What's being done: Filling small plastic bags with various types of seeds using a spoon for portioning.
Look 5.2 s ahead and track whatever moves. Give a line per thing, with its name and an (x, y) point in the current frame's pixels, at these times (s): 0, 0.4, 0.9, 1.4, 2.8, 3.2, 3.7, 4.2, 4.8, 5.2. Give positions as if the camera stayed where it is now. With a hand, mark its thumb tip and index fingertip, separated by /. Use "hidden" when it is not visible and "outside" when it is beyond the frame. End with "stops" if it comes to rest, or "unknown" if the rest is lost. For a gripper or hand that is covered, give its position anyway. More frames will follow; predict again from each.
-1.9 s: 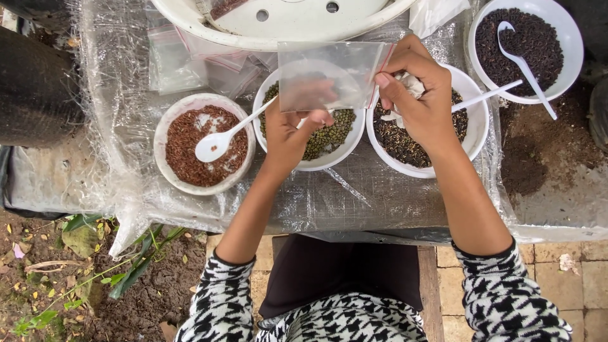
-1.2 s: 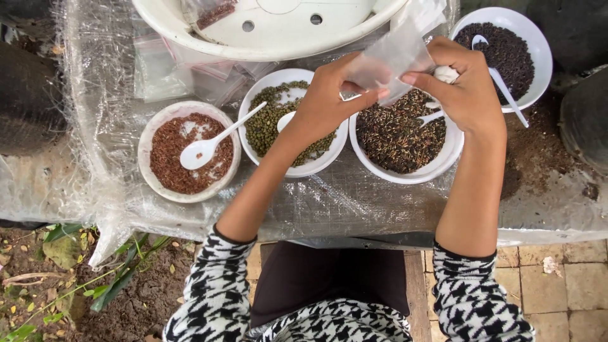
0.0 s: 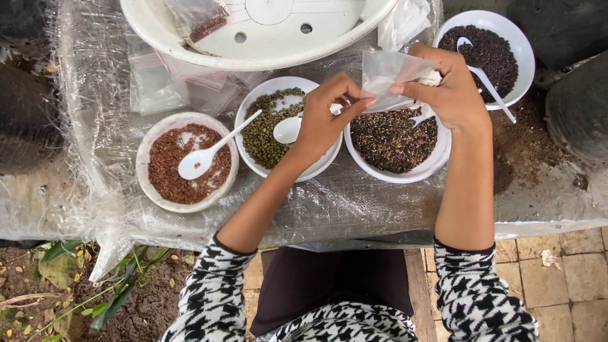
small clear zip bag with red seal line: (394, 78) (396, 79) (377, 71) (362, 73) (337, 93) (340, 93) (338, 92) (337, 98) (326, 61) (330, 63)
crumpled white tissue: (429, 82) (430, 85) (418, 90) (416, 85) (385, 94) (392, 67) (346, 87) (345, 93) (345, 76) (308, 70)
left hand: (371, 101)/(365, 103) (368, 100)/(374, 99) (361, 94)/(346, 105) (376, 118)/(331, 55) (370, 109)/(349, 62) (368, 117)/(351, 58) (360, 109)/(346, 54) (367, 116)/(349, 54) (332, 82)/(312, 104) (338, 88)/(320, 97)
right hand: (388, 89)/(398, 81) (394, 89)/(396, 81) (382, 101)/(384, 93) (382, 77)/(391, 87) (357, 88)/(369, 91) (385, 67)/(420, 59) (354, 91)/(352, 84) (352, 98)/(345, 92) (357, 89)/(355, 74) (343, 101)/(328, 97)

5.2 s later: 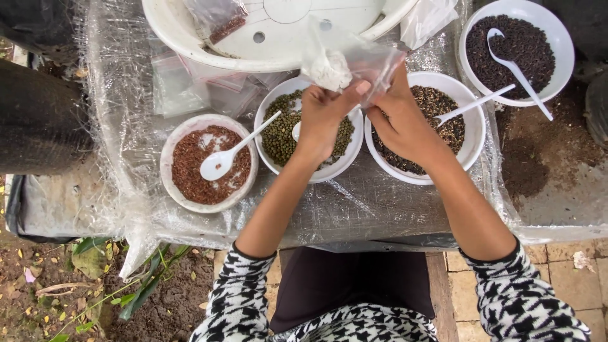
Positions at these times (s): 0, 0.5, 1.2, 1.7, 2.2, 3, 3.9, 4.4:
small clear zip bag with red seal line: (351, 62) (372, 63) (370, 83) (362, 80) (361, 78) (351, 77) (359, 98) (333, 80)
crumpled white tissue: (329, 69) (350, 55) (350, 87) (352, 94) (362, 97) (404, 88) (412, 87) (421, 69)
left hand: (360, 87)/(341, 96) (321, 62)/(317, 27) (341, 74)/(348, 61) (325, 65)/(327, 50) (315, 64)/(314, 47) (309, 61)/(308, 45) (399, 134)/(381, 62) (367, 99)/(331, 46)
right hand: (365, 100)/(349, 97) (366, 100)/(367, 78) (359, 116)/(356, 94) (363, 127)/(363, 100) (375, 123)/(380, 102) (372, 97)/(378, 99) (383, 96)/(389, 95) (403, 58)/(401, 74)

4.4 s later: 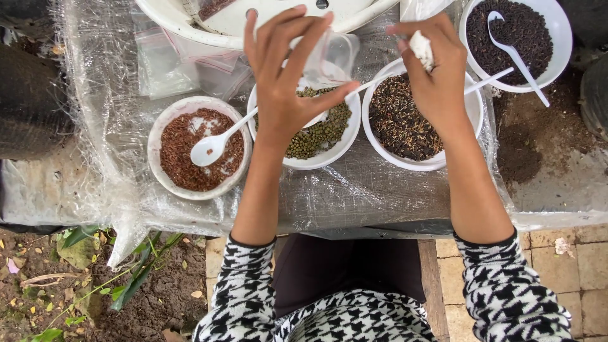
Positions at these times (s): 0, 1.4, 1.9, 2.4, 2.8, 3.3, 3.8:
small clear zip bag with red seal line: (331, 59) (264, 60) (268, 57) (267, 57) (275, 51) (287, 63) (322, 81)
crumpled white tissue: (422, 50) (391, 70) (410, 57) (377, 81) (418, 52) (463, 45) (415, 62)
white plastic spoon: (333, 104) (322, 102) (343, 78) (320, 107) (345, 72) (384, 35) (348, 65)
left hand: (366, 81)/(329, 22) (216, 52)/(245, 9) (261, 65)/(255, 10) (264, 60)/(255, 12) (310, 65)/(268, 11) (321, 86)/(296, 29) (351, 106)/(334, 45)
right hand: (404, 38)/(401, 56) (369, 75)/(357, 75) (392, 49)/(378, 57) (359, 77)/(348, 84) (404, 36)/(393, 42) (466, 8)/(452, 22) (394, 49)/(384, 52)

